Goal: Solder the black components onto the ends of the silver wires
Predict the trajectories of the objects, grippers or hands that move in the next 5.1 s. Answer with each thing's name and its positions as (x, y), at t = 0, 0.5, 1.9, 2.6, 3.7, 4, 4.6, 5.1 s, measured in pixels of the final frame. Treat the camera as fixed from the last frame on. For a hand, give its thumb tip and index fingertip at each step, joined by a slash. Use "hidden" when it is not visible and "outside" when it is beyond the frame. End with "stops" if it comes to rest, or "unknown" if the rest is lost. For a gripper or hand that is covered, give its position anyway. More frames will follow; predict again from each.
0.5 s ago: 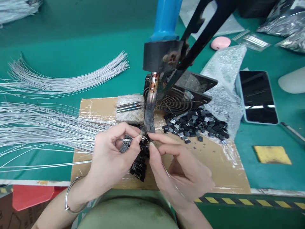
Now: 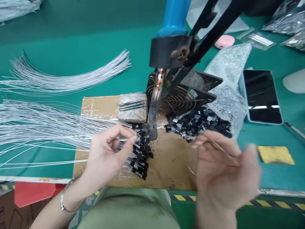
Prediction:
thin solder wire: (222, 149) hidden hidden (168, 175) (169, 175) (168, 176) (175, 172) (171, 167)
pair of silver wires: hidden hidden (63, 130) (124, 155) (122, 153) (123, 152) (120, 150) (121, 150)
left hand: (134, 138)/(133, 144) (112, 124)/(116, 126) (86, 141)/(82, 148) (128, 160)/(132, 156) (136, 153)/(132, 164) (139, 154)/(134, 162) (138, 147)/(135, 156) (137, 147)/(134, 154)
right hand: (244, 144)/(207, 137) (264, 146)/(207, 135) (204, 147)/(185, 153) (144, 159)/(146, 170) (144, 155)/(145, 164) (145, 156)/(144, 164) (152, 149)/(144, 147) (145, 151)/(140, 151)

